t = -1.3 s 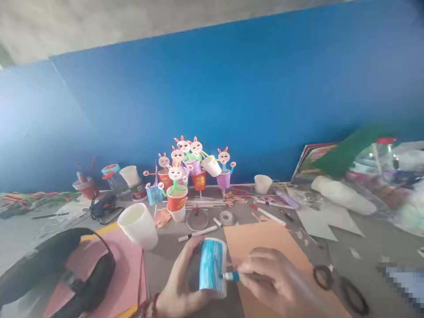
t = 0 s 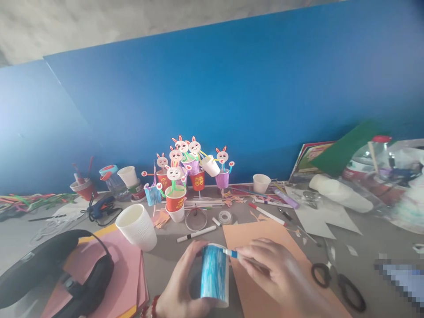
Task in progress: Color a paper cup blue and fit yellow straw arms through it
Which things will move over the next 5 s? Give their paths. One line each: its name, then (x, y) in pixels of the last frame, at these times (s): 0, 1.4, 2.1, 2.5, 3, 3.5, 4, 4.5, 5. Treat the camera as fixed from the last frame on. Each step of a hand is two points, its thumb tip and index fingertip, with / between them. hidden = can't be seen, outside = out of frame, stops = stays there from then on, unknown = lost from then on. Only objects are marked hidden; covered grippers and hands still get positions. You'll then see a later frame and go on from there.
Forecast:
white paper cup with blue coloring: (215, 275) (214, 271) (213, 269) (213, 269) (210, 263) (213, 266) (215, 268) (213, 266) (210, 259)
blue marker: (240, 256) (238, 272) (242, 265) (241, 269) (244, 268) (243, 257) (244, 251) (241, 263) (242, 272)
left hand: (215, 302)/(209, 246) (211, 295)/(209, 244) (210, 294)/(206, 243) (213, 294)/(206, 242) (208, 286)/(200, 235) (215, 292)/(204, 241) (215, 294)/(205, 238) (213, 290)/(203, 238) (209, 283)/(199, 236)
right hand: (245, 258)/(238, 263) (244, 269)/(238, 280) (246, 265)/(241, 275) (247, 268)/(242, 281) (242, 265)/(239, 275) (242, 257)/(235, 261) (247, 250)/(237, 251) (245, 260)/(236, 267) (246, 269)/(235, 271)

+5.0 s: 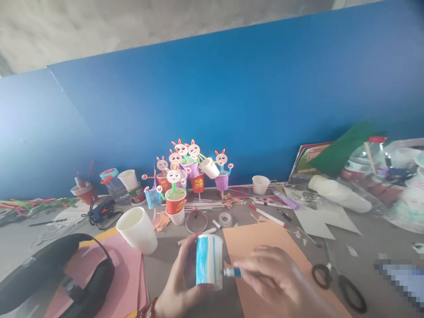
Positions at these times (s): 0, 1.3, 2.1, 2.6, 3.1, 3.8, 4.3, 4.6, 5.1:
white paper cup with blue coloring: (209, 261) (214, 269) (213, 271) (213, 269) (213, 269) (213, 266) stops
blue marker: (241, 273) (243, 259) (240, 271) (241, 264) (239, 285) (237, 304) (241, 269) (239, 273) (239, 280)
left hand: (209, 285)/(198, 238) (213, 296)/(206, 243) (214, 299)/(205, 245) (212, 296)/(204, 243) (213, 298)/(206, 243) (214, 293)/(204, 240) (214, 294)/(207, 242) stops
right hand: (245, 270)/(235, 272) (245, 258)/(236, 261) (243, 265)/(237, 273) (243, 263)/(241, 274) (242, 277)/(246, 295) (241, 291)/(242, 305) (242, 266)/(238, 276) (242, 271)/(242, 286) (242, 276)/(242, 292)

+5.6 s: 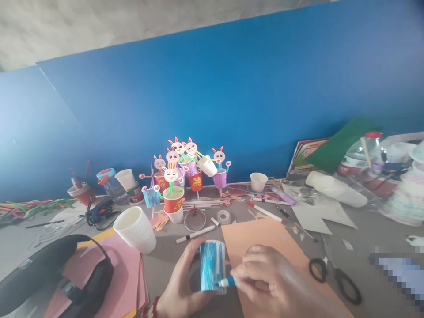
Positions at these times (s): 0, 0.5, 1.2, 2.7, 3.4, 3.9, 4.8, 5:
white paper cup with blue coloring: (213, 266) (213, 270) (212, 269) (214, 273) (213, 272) (213, 270) (218, 273) (218, 274)
blue marker: (236, 282) (237, 276) (239, 268) (240, 254) (242, 252) (242, 254) (237, 254) (237, 255)
left hand: (214, 292)/(206, 241) (214, 294)/(209, 243) (215, 298)/(206, 244) (218, 301)/(210, 247) (217, 299)/(207, 244) (216, 299)/(205, 244) (207, 294)/(209, 247) (206, 293)/(209, 247)
right hand: (239, 271)/(239, 285) (239, 269)/(240, 284) (240, 265)/(244, 281) (241, 253)/(240, 265) (243, 251)/(241, 262) (241, 252)/(239, 263) (239, 252)/(240, 267) (238, 253)/(240, 268)

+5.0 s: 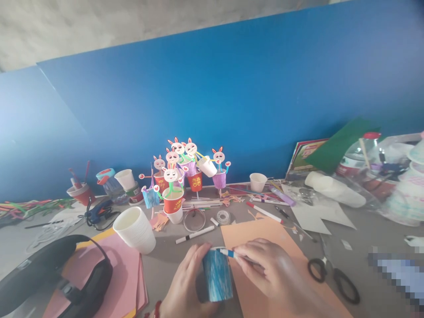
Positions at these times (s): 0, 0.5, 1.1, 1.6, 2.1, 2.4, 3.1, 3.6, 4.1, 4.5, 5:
white paper cup with blue coloring: (218, 275) (220, 276) (214, 270) (218, 274) (218, 273) (216, 269) (210, 264) (212, 266) (205, 262) (206, 261) (209, 267)
blue marker: (237, 255) (236, 258) (240, 251) (237, 255) (236, 255) (241, 251) (244, 247) (243, 250) (239, 255) (244, 249) (243, 253)
left hand: (206, 294)/(209, 247) (206, 296)/(206, 244) (202, 289)/(204, 242) (206, 293)/(208, 246) (207, 293)/(209, 247) (203, 290)/(201, 243) (209, 289)/(200, 237) (210, 291)/(201, 239) (202, 286)/(195, 237) (201, 284)/(195, 234) (210, 294)/(200, 241)
right hand: (238, 253)/(240, 268) (239, 254)/(238, 268) (243, 251)/(237, 256) (239, 255)/(236, 264) (240, 253)/(238, 266) (243, 250)/(237, 257) (243, 245)/(239, 252) (244, 249)/(237, 255) (239, 251)/(234, 258) (245, 250)/(238, 255) (244, 251)/(237, 255)

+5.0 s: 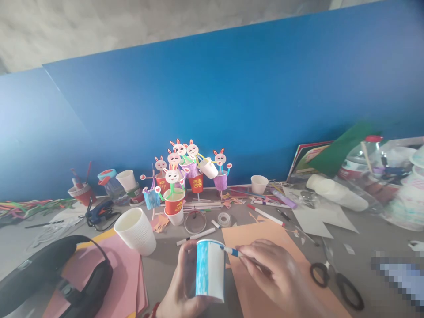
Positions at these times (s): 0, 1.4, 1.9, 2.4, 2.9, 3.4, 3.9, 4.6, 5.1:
blue marker: (244, 256) (236, 293) (244, 255) (235, 297) (244, 254) (239, 280) (242, 262) (243, 255) (242, 284)
left hand: (212, 297)/(201, 244) (207, 291)/(200, 244) (206, 304)/(202, 246) (205, 288)/(198, 243) (203, 292)/(200, 244) (201, 289)/(196, 245) (200, 291)/(197, 244) (201, 293)/(199, 245) (201, 289)/(197, 244)
right hand: (246, 254)/(239, 258) (241, 282)/(240, 300) (244, 254)/(236, 257) (239, 291)/(240, 305) (238, 252)/(233, 262) (237, 277)/(236, 292) (236, 258)/(233, 273) (237, 253)/(233, 264) (239, 280)/(236, 292)

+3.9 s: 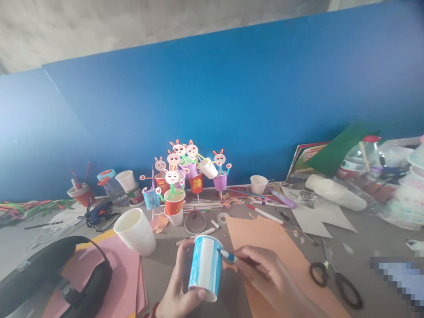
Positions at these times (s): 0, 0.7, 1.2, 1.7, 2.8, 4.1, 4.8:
blue marker: (242, 261) (243, 255) (241, 283) (239, 287) (235, 290) (235, 289) (241, 258)
right hand: (235, 258)/(233, 273) (236, 252)/(233, 264) (238, 280)/(235, 292) (238, 283)/(236, 295) (242, 283)/(234, 291) (242, 283)/(235, 290) (237, 258)/(234, 271)

